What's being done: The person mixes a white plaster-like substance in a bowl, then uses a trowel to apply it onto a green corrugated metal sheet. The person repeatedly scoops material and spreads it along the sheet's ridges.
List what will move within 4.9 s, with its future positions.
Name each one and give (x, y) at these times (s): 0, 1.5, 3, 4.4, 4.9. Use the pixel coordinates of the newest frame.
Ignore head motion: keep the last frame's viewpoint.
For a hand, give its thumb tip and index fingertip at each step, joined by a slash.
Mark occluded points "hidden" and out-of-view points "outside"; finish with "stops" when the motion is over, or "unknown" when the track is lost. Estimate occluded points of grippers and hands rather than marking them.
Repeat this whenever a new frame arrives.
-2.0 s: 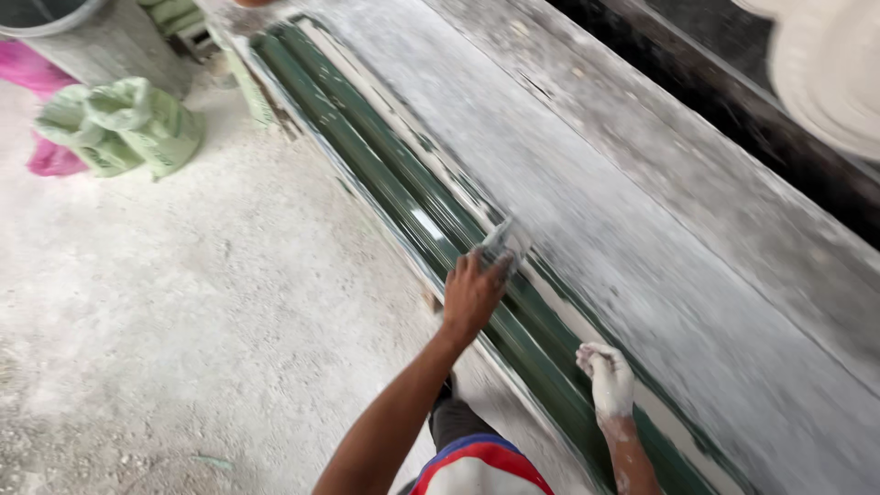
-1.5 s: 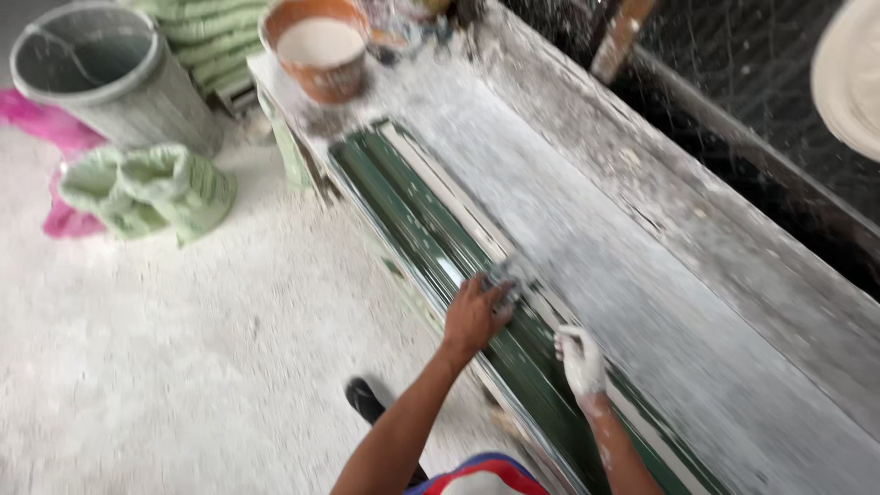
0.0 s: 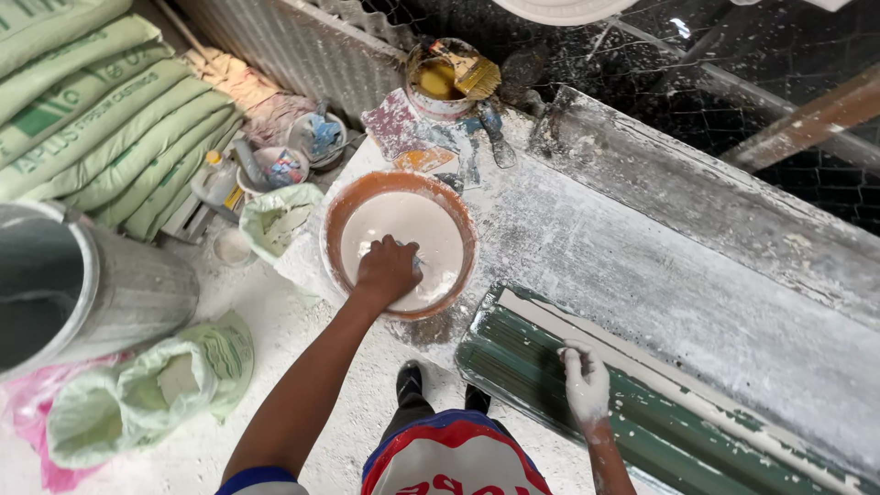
small gray scoop: (411, 261) (498, 302) (474, 321) (538, 342) (608, 381)
left hand: (415, 270)/(413, 248) (479, 311)/(471, 281) (454, 329)/(449, 304) (519, 346)/(521, 322) (588, 381)/(596, 356)
right hand: (571, 353)/(566, 345) (679, 465)/(671, 453) (647, 449)/(641, 437) (660, 486)/(655, 473) outside

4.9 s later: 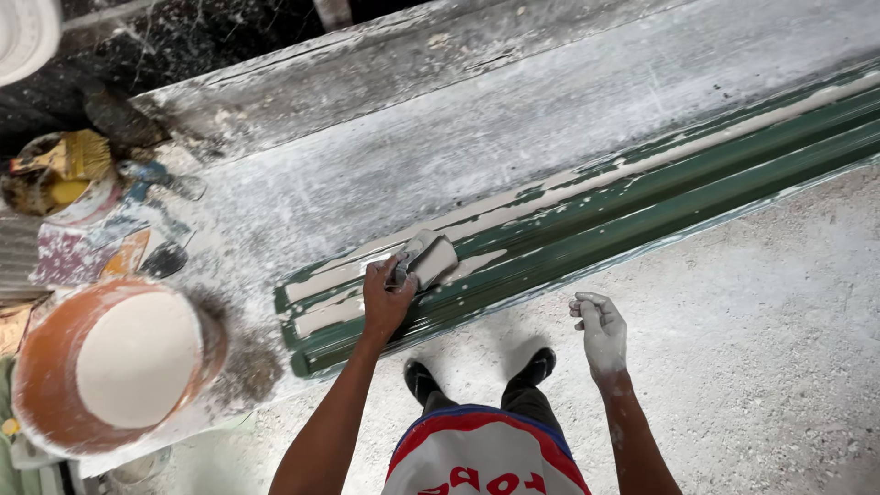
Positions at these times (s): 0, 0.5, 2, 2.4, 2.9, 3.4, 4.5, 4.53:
small gray scoop: (428, 260) (548, 219) outside outside outside outside (848, 108) (836, 111)
left hand: (413, 277)/(402, 253) (536, 234)/(519, 215) outside outside outside outside (860, 120)/(849, 105) (854, 121)/(843, 106)
right hand: (585, 303)/(578, 295) (691, 264)/(678, 259) outside outside outside outside (856, 100)/(842, 102) (852, 101)/(838, 104)

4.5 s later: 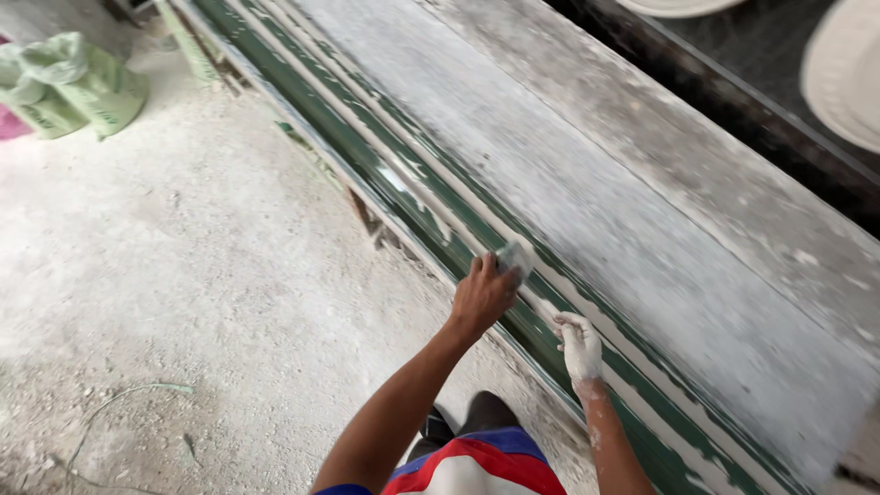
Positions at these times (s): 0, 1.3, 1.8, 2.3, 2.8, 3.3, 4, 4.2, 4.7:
small gray scoop: (514, 263) (308, 40) outside outside outside outside outside outside outside
left hand: (514, 289)/(521, 266) (307, 59)/(309, 33) outside outside outside outside outside outside outside
right hand: (567, 326)/(562, 317) (383, 79)/(380, 76) (287, 2)/(284, 2) outside outside (235, 9)/(243, 7) (266, 33)/(273, 31) (275, 50)/(281, 47) (268, 67)/(273, 64)

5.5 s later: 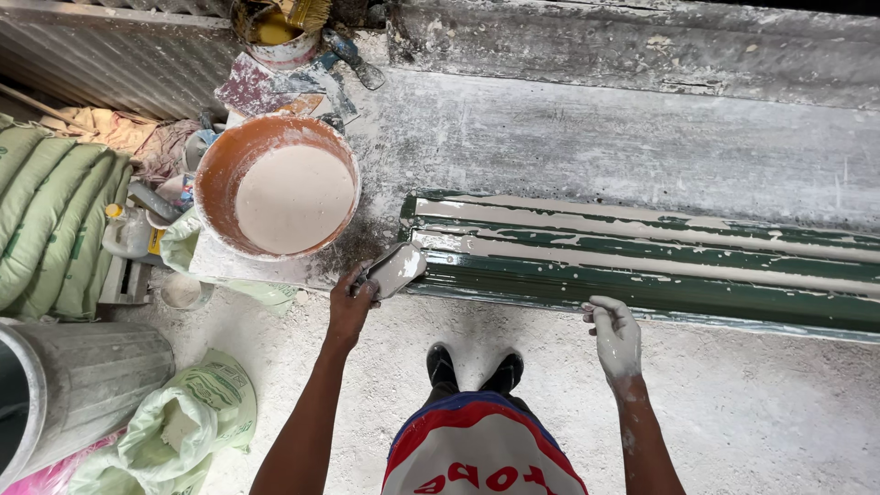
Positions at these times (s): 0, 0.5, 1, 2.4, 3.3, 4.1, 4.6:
small gray scoop: (395, 269) (396, 267) (409, 260) (532, 264) (690, 284) (873, 309) outside
left hand: (374, 281)/(369, 264) (376, 279)/(370, 262) (390, 274)/(381, 255) (513, 267)/(517, 243) (673, 288)/(672, 265) (861, 320)/(857, 295) outside
right hand: (599, 310)/(592, 301) (593, 313)/(586, 305) (597, 317)/(589, 308) (663, 381)/(658, 369) (810, 412)/(799, 400) outside outside

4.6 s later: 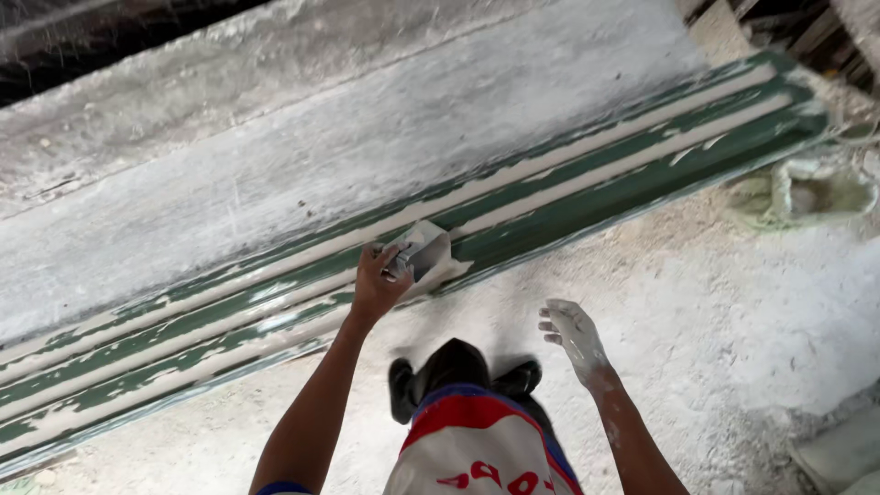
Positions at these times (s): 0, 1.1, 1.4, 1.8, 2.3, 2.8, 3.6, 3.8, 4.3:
small gray scoop: (419, 252) (678, 163) (721, 143) (746, 134) (663, 188) (517, 244) (280, 296) (244, 303) (30, 351)
left hand: (408, 268)/(398, 242) (675, 192)/(660, 165) (725, 169)/(704, 147) (759, 158)/(730, 139) (684, 206)/(654, 194) (545, 251)/(516, 244) (324, 293)/(297, 284) (273, 308)/(253, 300) (91, 349)/(62, 343)
right hand: (552, 310)/(547, 301) (743, 206)/(730, 206) (757, 187)/(743, 188) (746, 187)/(729, 195) (745, 196)/(731, 207) (663, 182)/(648, 185) (431, 193)/(422, 197) (372, 201)/(365, 204) (187, 288)/(159, 258)

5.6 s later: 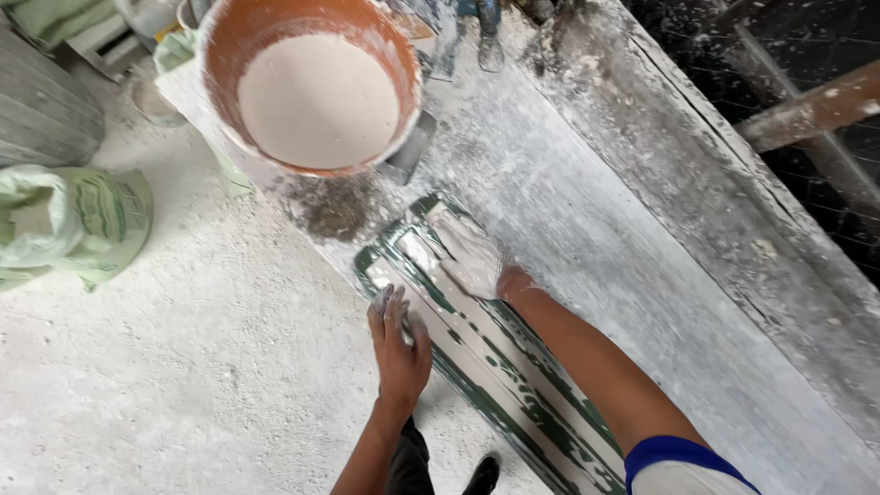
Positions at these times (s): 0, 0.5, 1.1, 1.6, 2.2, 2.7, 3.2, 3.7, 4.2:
left hand: (414, 316)/(399, 289) (495, 464)/(485, 432) outside outside outside outside outside outside outside
right hand: (450, 265)/(443, 225) (578, 404)/(569, 366) outside outside outside outside outside outside outside

